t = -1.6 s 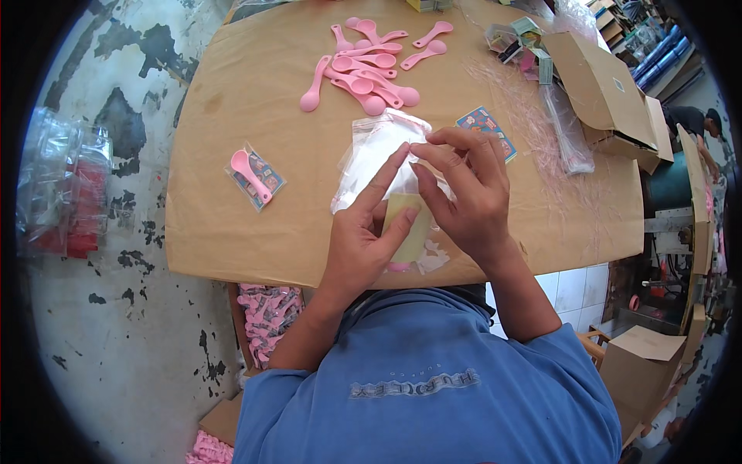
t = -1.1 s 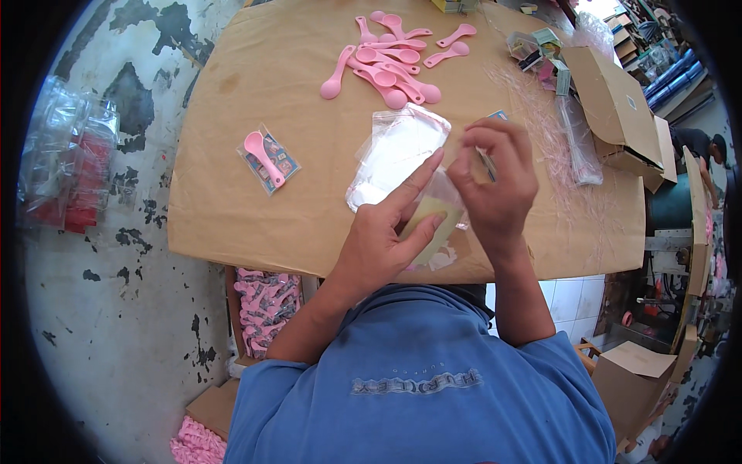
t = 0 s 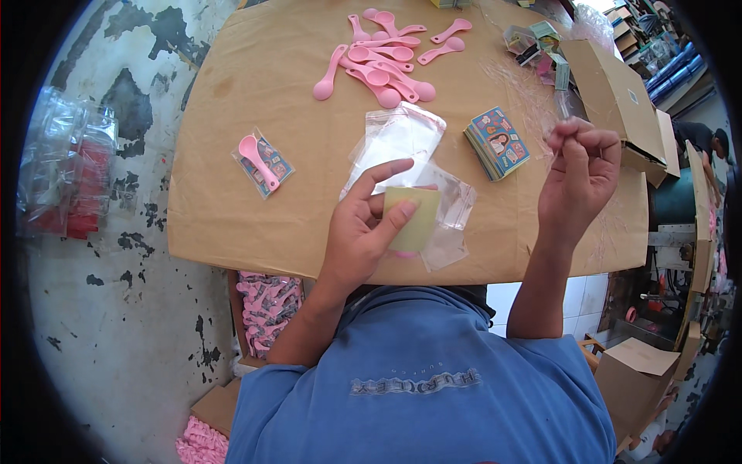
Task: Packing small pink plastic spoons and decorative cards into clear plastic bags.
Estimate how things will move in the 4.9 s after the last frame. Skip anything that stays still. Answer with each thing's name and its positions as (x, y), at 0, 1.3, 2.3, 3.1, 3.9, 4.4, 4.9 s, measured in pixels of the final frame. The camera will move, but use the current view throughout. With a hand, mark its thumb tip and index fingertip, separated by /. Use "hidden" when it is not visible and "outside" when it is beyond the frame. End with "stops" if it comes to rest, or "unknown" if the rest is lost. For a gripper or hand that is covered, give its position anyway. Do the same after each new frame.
clear packet with pink spoon and card: (409, 219) (415, 236) (253, 157) (244, 153) stops
clear plastic bag: (452, 195) (452, 195) (434, 194) (404, 208) (382, 203) (368, 193) (372, 187)
blue illustrated card: (500, 142) (500, 142) (500, 142) (500, 142) (505, 135) (486, 162) (415, 206)
left hand: (414, 204)/(408, 160) (378, 216)/(382, 209) (251, 197)/(259, 160) (409, 202)/(419, 209) (375, 191)/(385, 175) (357, 180)/(369, 160) (372, 177)/(378, 153)
right hand: (564, 137)/(575, 126) (450, 204)/(440, 210) (460, 210)/(459, 196) (435, 218)/(438, 207) (515, 140)/(525, 150) (512, 178)/(510, 173) (442, 209)/(436, 208)

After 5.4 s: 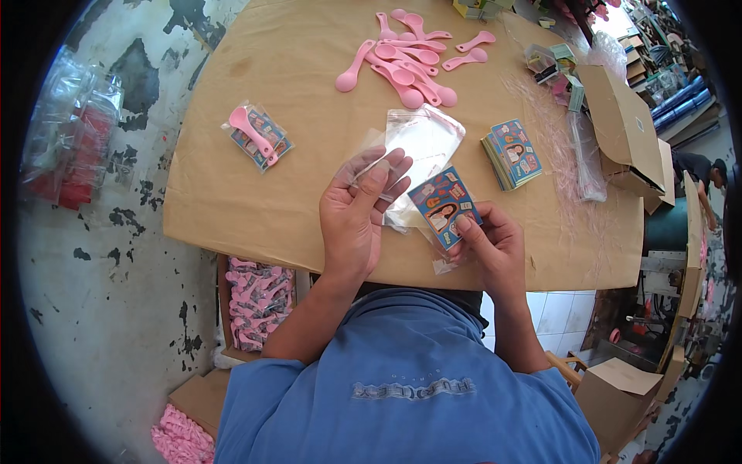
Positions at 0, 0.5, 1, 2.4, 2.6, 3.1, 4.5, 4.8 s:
clear plastic bag: (377, 182) (395, 192) (416, 180) (314, 193) (340, 220) (342, 214) (350, 199) (396, 231)
blue illustrated card: (445, 208) (427, 207) (415, 178) (310, 191) (335, 217) (335, 210) (345, 199) (396, 237)
pink plastic spoon: (465, 59) (465, 59) (465, 59) (465, 59) (465, 59) (465, 59) (406, 253) (399, 244)
pink plastic spoon: (477, 41) (477, 41) (477, 41) (477, 41) (467, 48) (436, 42) (447, 45) (447, 45)
left hand: (379, 170)/(383, 148) (398, 183)/(402, 157) (423, 193)/(420, 163) (286, 159)/(297, 141) (306, 181)/(328, 168) (310, 178)/(335, 166) (283, 176)/(327, 126) (345, 191)/(387, 158)
right hand: (462, 217)/(455, 216) (446, 217)/(441, 212) (445, 192)/(441, 183) (473, 77)/(479, 76) (467, 43)/(481, 43) (439, 59)/(450, 45) (427, 261)/(419, 233) (427, 257)/(434, 229)

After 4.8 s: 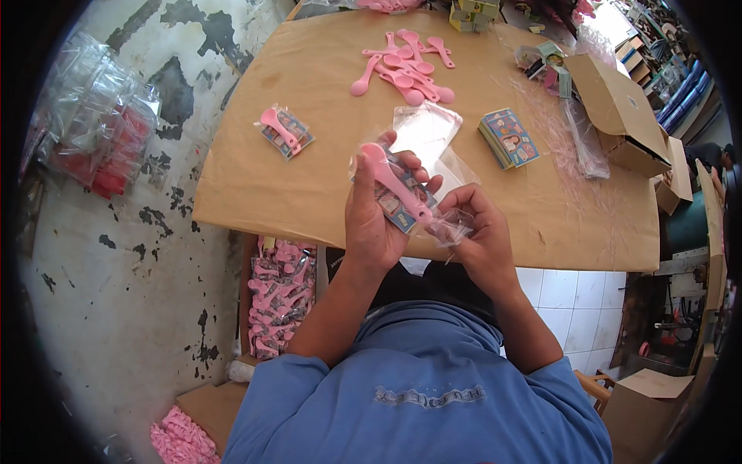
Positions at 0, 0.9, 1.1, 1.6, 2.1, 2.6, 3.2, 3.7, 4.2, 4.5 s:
clear plastic bag: (400, 197) (426, 228) (429, 207) (423, 223) (435, 221) (401, 230) (424, 208) (448, 209) (443, 216) (441, 225)
blue illustrated card: (397, 195) (409, 217) (429, 216) (417, 235) (429, 237) (400, 233) (424, 211) (447, 211) (443, 218) (441, 223)
pink plastic spoon: (393, 182) (409, 204) (428, 176) (421, 207) hidden hidden hidden hidden hidden (439, 251)
left hand: (352, 155)/(390, 135) (386, 167)/(419, 158) (391, 185)/(416, 162) (423, 212)/(419, 171) (438, 227)/(433, 176) (400, 211)/(404, 197) (423, 192)/(423, 177) (443, 189)/(442, 177) (422, 196)/(430, 183) (411, 199)/(417, 197)
right hand: (431, 225)/(437, 201) (438, 220)/(419, 207) (442, 213)/(447, 168) (448, 189)/(451, 165) (461, 179)/(462, 168) (606, 141)/(604, 122) (613, 142)/(610, 133) (480, 196)/(477, 184) (473, 195)/(466, 189) (479, 209)/(463, 207)

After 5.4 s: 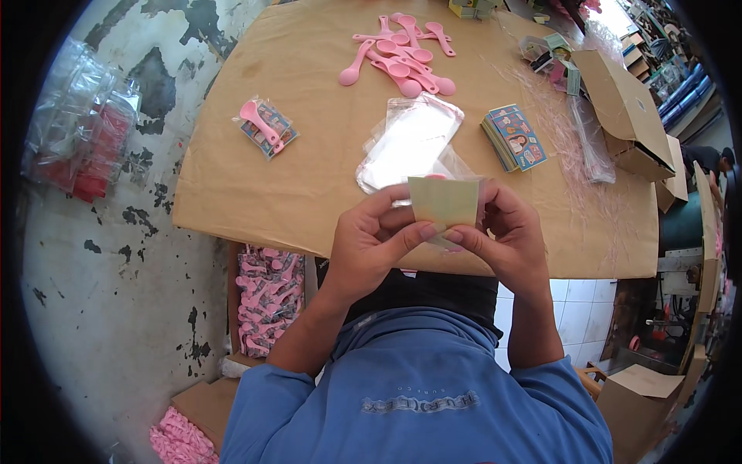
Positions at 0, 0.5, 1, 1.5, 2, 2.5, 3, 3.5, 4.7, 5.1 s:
clear plastic bag: (444, 206) (280, 134) (274, 118) stops
blue illustrated card: (444, 203) (283, 134) (275, 118) stops
pink plastic spoon: (437, 179) (281, 133) (272, 116) (266, 118) stops
clear plastic bag: (458, 168) (452, 192) (431, 180) (430, 216) (410, 201) (388, 188) (398, 184) (440, 194) (399, 205) (322, 187)
blue illustrated card: (517, 137) (517, 137) (517, 137) (517, 137) (515, 135) (550, 121) (444, 199) (431, 190) (399, 199) (316, 182)
left hand: (429, 227)/(424, 177) (269, 160)/(270, 129) (275, 145)/(277, 130) (414, 214)/(426, 204) (406, 197)/(414, 189) (390, 183)/(399, 168) (404, 179)/(408, 162) (438, 193)/(439, 172) (399, 177)/(397, 136) (297, 155)/(304, 135)
right hand: (450, 232)/(465, 217) (460, 222)/(463, 206) (466, 202)/(472, 193) (486, 199)/(498, 180) (527, 144)/(539, 147) (557, 138)/(558, 136) (470, 207)/(463, 202) (469, 204)/(473, 192) (420, 216)/(440, 209) (468, 166)/(471, 160)

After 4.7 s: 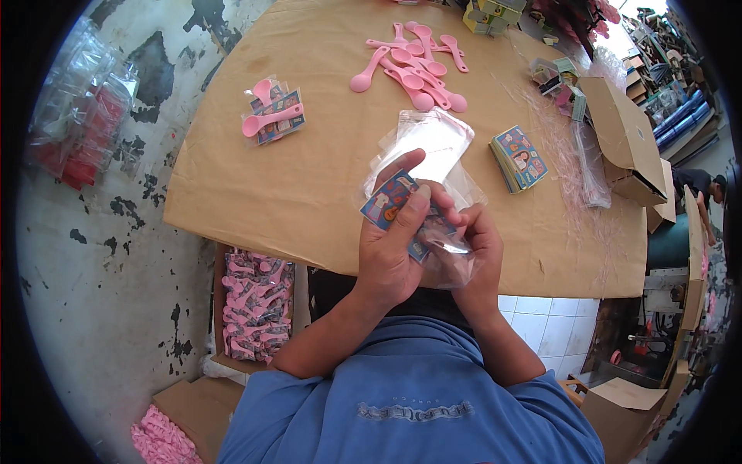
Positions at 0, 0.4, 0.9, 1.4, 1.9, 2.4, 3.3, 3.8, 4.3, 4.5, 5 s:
pink plastic spoon: (454, 51) (454, 51) (451, 48) (441, 63) (442, 62) (398, 215) (359, 185) (430, 221) (427, 207) (427, 220) (453, 232)
clear plastic bag: (417, 226) (332, 199) (313, 212) (324, 208) (319, 200) (317, 183) (371, 199) (453, 248) (414, 235) (421, 237) (444, 233)
blue illustrated card: (408, 216) (320, 190) (301, 206) (315, 203) (311, 196) (309, 179) (363, 195) (425, 232) (411, 243) (416, 255) (437, 254)
left hand: (414, 195)/(411, 152) (305, 162)/(311, 141) (273, 181)/(298, 158) (286, 178)/(312, 158) (278, 167)/(303, 154) (262, 164)/(288, 135) (346, 158)/(372, 144) (389, 181)/(423, 166) (421, 215)/(415, 170) (426, 233)/(415, 171) (439, 241)/(430, 186)
right hand: (428, 234)/(447, 228) (479, 188)/(483, 183) (455, 59)/(465, 55) (456, 77)/(459, 70) (465, 71)/(469, 62) (442, 228)/(440, 219) (460, 238)/(452, 221) (440, 253)/(430, 228) (453, 207)/(468, 171) (446, 192)/(447, 168) (492, 168)/(500, 160)

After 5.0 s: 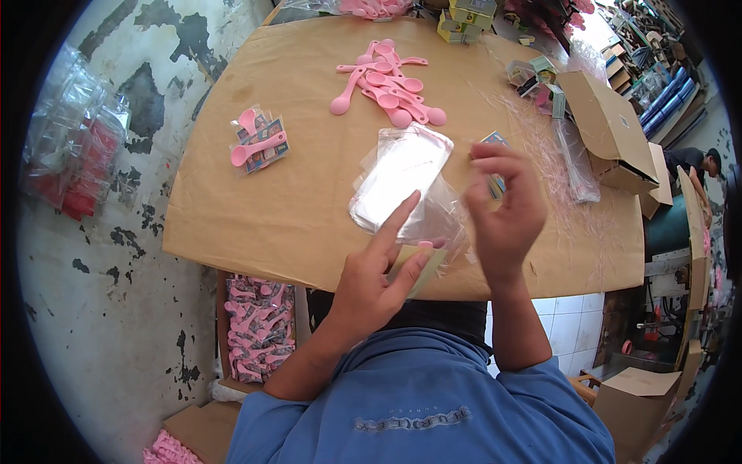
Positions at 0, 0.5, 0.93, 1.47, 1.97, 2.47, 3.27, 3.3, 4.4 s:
pink plastic spoon: (436, 244) (416, 222) (406, 231) (415, 234) (373, 215) (281, 172) stops
clear plastic bag: (427, 246) (406, 247) (407, 261) (422, 267) (387, 229) (282, 174) stops
blue illustrated card: (422, 267) (404, 255) (406, 265) (422, 266) (387, 230) (284, 175) stops
clear plastic bag: hidden hidden hidden hidden hidden (443, 222) (432, 231) (432, 237) (413, 246)
left hand: (424, 254)/(412, 201) (399, 233)/(406, 216) (385, 239)/(396, 225) (396, 253)/(397, 238) (373, 245)/(371, 209) (261, 201)/(274, 164) (404, 253)/(411, 242) (411, 255)/(418, 242) (409, 236)/(423, 214)
right hand: (469, 177)/(476, 168) (441, 228)/(434, 215) (434, 230)/(427, 226) (440, 247)/(441, 237) (448, 240)/(452, 216) (562, 155)/(565, 138) (459, 232)/(460, 225) (458, 233)/(459, 225) (511, 166)/(526, 158)

